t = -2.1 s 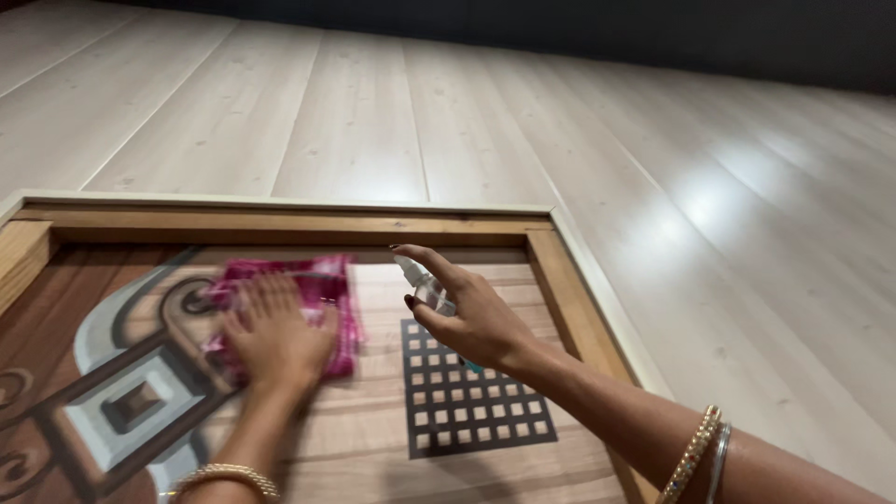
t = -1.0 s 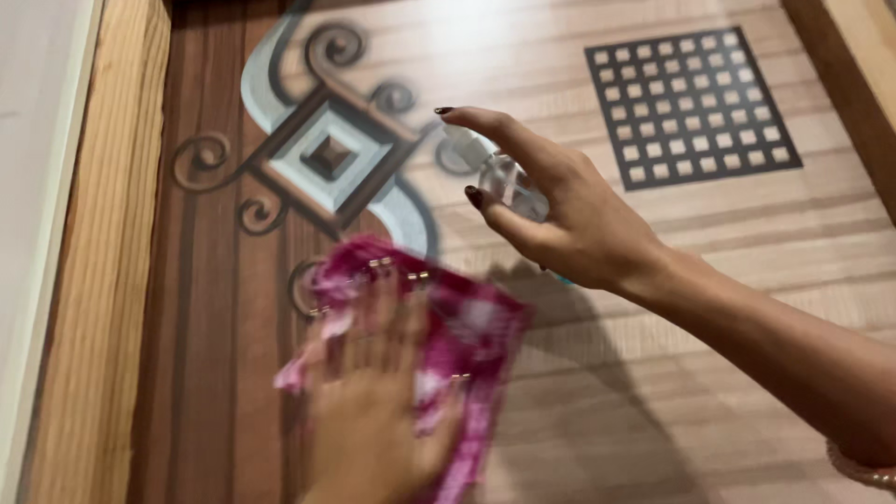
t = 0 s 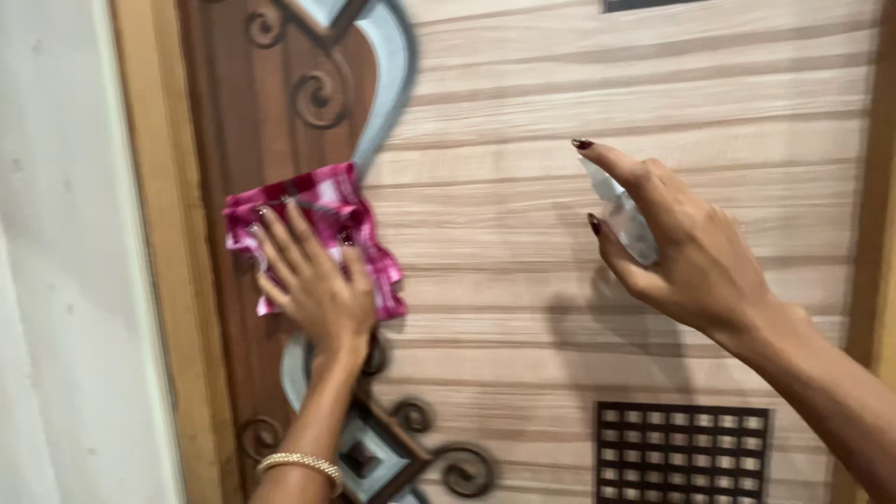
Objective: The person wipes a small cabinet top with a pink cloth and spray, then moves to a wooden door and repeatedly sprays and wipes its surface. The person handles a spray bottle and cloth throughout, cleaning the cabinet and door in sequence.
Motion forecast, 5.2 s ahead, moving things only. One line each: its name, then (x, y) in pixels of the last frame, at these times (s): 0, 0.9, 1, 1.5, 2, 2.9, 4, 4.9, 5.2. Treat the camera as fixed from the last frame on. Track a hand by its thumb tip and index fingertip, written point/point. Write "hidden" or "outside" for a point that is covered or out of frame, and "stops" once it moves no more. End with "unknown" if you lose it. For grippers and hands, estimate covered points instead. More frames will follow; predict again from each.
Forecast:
pink checked cloth: (315, 241) (643, 202) (567, 200) (309, 176) (323, 189) (375, 178) (550, 53) outside (743, 309)
small clear spray bottle: (626, 221) (714, 115) (643, 128) (389, 139) (352, 254) (423, 267) (731, 128) outside (877, 150)
left hand: (350, 240)/(286, 202) (710, 240)/(686, 172) (625, 239)/(608, 172) (350, 192)/(308, 142) (364, 200)/(320, 157) (423, 193)/(381, 132) (619, 73)/outside outside (816, 364)/(795, 249)
right hand: (601, 230)/(592, 147) (683, 126)/(698, 31) (613, 138)/(624, 47) (375, 152)/(377, 80) (344, 272)/(349, 210) (417, 281)/(414, 213) (700, 150)/(704, 37) (871, 35)/outside (839, 171)/(865, 66)

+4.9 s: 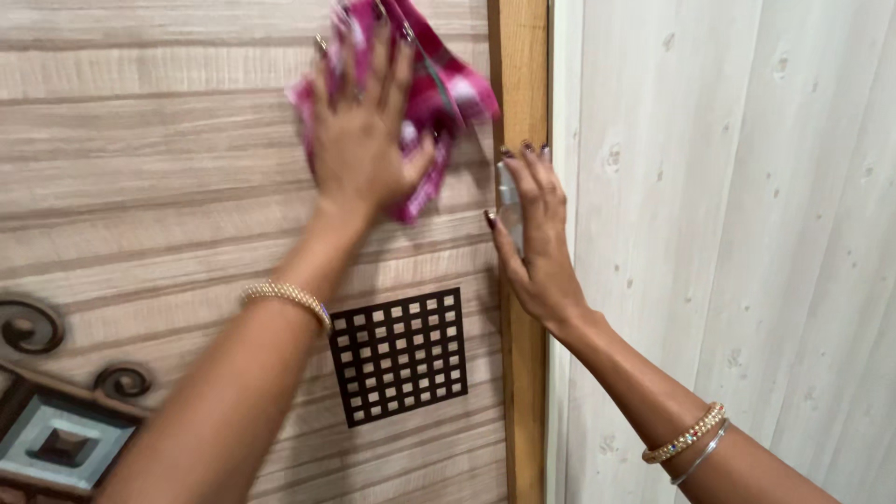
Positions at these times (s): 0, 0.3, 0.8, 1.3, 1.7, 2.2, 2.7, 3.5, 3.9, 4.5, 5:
pink checked cloth: (395, 105) (440, 355) (281, 357) (25, 329) (309, 299) (353, 362) (167, 489) outside outside outside (234, 487)
small clear spray bottle: (510, 217) (493, 288) (352, 373) (236, 363) (346, 331) (454, 335) (379, 397) (371, 493) outside (374, 459) (369, 430)
left hand: (440, 136)/(400, 32) (474, 386)/(467, 314) (325, 393)/(296, 308) (129, 314)/outside (346, 309)/(293, 247) (377, 405)/(369, 325) (237, 493)/(172, 427) outside outside/(210, 475) (277, 490)/(245, 437) (280, 494)/(236, 438)
right hand: (492, 219)/(511, 157) (479, 293)/(489, 238) (346, 380)/(338, 327) (235, 391)/(191, 355) (338, 368)/(315, 317) (440, 340)/(442, 277) (364, 407)/(359, 345) (357, 498)/(357, 448) (352, 489)/(365, 438) (367, 440)/(384, 394) (357, 419)/(377, 373)

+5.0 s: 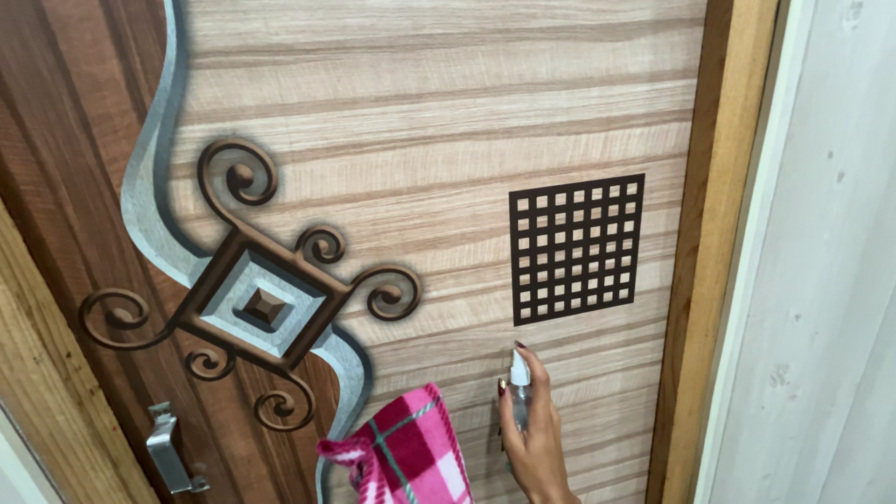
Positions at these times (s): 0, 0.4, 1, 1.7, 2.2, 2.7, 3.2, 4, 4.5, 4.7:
pink checked cloth: (402, 448) (466, 411) (484, 426) (493, 419) (476, 305) (531, 172) (299, 251) (465, 19) outside outside
small clear spray bottle: (519, 406) (579, 439) (598, 423) (578, 409) (570, 367) (611, 227) (509, 149) outside outside outside
left hand: (440, 459)/(400, 404) (488, 439)/(484, 380) (519, 457)/(504, 398) (533, 442)/(512, 386) (512, 305)/(477, 254) (572, 177)/(559, 101) (344, 225)/(260, 188) (488, 50)/outside outside outside
right hand: (506, 393)/(523, 349) (562, 428)/(586, 382) (581, 422)/(594, 374) (560, 411)/(566, 358) (552, 371)/(565, 322) (591, 213)/(632, 158) (479, 160)/(483, 74) outside outside outside

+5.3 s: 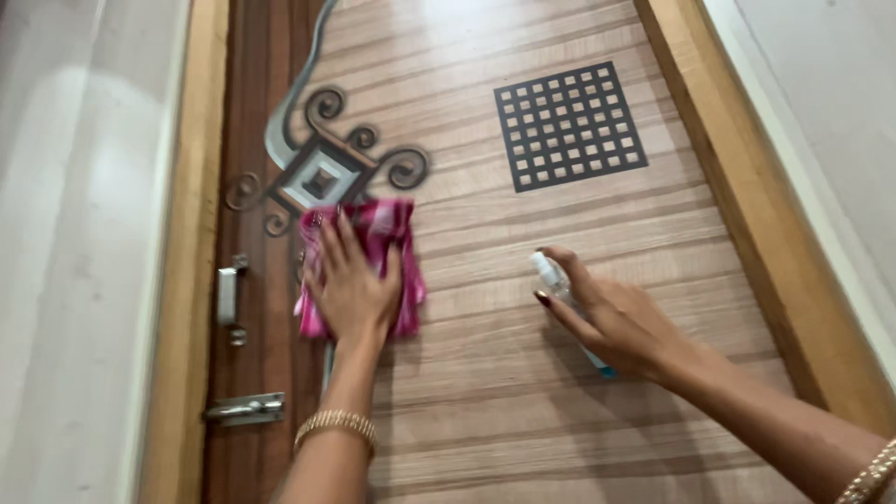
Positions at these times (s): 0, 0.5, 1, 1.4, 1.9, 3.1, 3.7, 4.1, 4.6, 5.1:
pink checked cloth: (360, 266) (506, 404) outside outside outside outside (407, 448) (683, 401) (320, 386) outside
small clear spray bottle: (571, 311) (652, 376) (638, 429) outside outside outside outside outside outside outside
left hand: (396, 247)/(337, 211) (543, 376)/(467, 343) outside/(729, 435) outside/(413, 457) outside/(283, 500) outside/(385, 485) (464, 434)/(379, 397) (686, 446)/(699, 367) (359, 384)/(312, 324) outside
right hand: (546, 301)/(543, 242) (607, 353)/(600, 271) (599, 419)/(584, 327) (505, 498)/(498, 412) outside outside outside outside/(717, 484) outside/(619, 503) outside

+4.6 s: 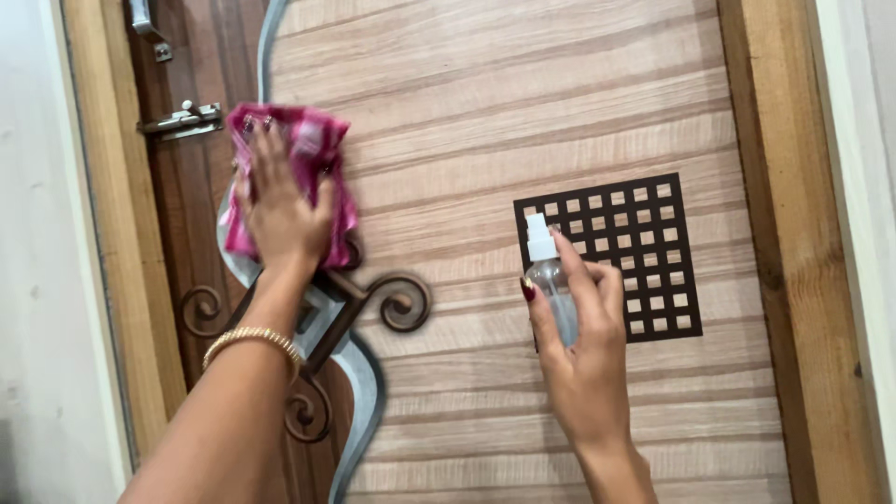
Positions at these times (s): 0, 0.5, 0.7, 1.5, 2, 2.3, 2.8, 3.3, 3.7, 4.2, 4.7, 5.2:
pink checked cloth: (290, 185) (456, 398) (467, 296) (440, 439) outside (479, 486) (547, 287) (620, 301) (685, 390) outside outside (624, 439)
small clear spray bottle: (553, 291) (505, 357) (519, 391) outside (416, 492) (497, 397) (659, 337) (741, 314) (815, 285) (761, 287) (760, 301) (717, 312)
left hand: (329, 183)/(266, 123) (516, 386)/(466, 336) (498, 302)/(445, 249) (447, 468)/(412, 408) outside outside/(506, 428) (593, 334)/(568, 243) (666, 338)/(675, 242) (746, 418)/(723, 328) outside outside (667, 472)/(635, 382)
right hand: (533, 293)/(549, 237) (484, 355)/(513, 282) (494, 390)/(544, 328) outside/(364, 457) outside/(398, 444) (480, 402)/(485, 338) (635, 342)/(646, 275) (705, 317)/(739, 238) (773, 299)/(822, 232) (719, 299)/(764, 233) (724, 316)/(763, 245) (679, 320)/(723, 236)

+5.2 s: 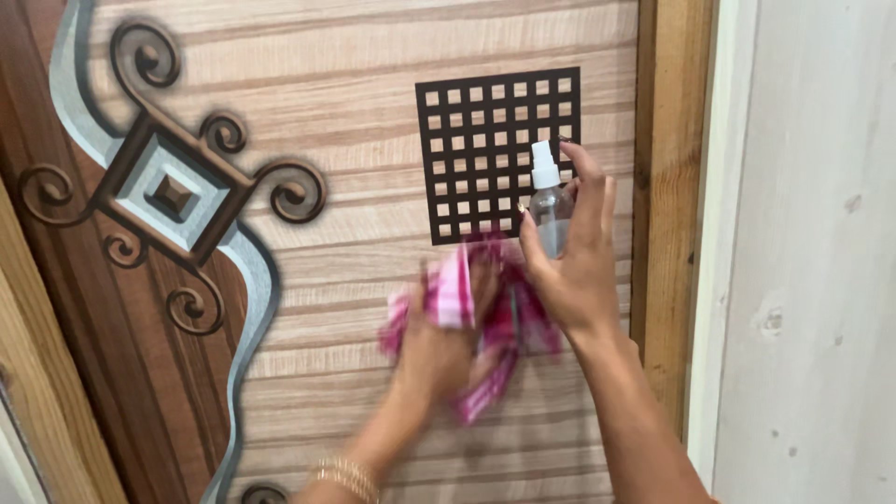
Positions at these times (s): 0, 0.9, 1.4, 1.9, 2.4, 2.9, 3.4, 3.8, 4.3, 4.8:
pink checked cloth: (472, 322) (464, 184) (534, 144) (280, 105) (351, 259) (75, 125) (373, 100) outside (183, 273) (524, 176)
small clear spray bottle: (550, 213) (566, 194) (561, 189) (419, 193) (250, 144) (213, 67) outside outside (332, 212) (530, 216)
left hand: (502, 345)/(486, 274) (499, 225)/(508, 127) (507, 157)/(563, 107) (331, 128)/(259, 31) (388, 258)/(353, 189) (131, 135)/(49, 54) (402, 113)/(361, 32) outside (225, 248)/(132, 219) (519, 205)/(533, 146)
right hand: (521, 220)/(564, 141) (538, 197)/(582, 123) (545, 166)/(598, 105) (401, 202)/(413, 128) (245, 167)/(204, 67) (199, 65)/outside outside outside (316, 229)/(314, 154) (510, 218)/(541, 153)

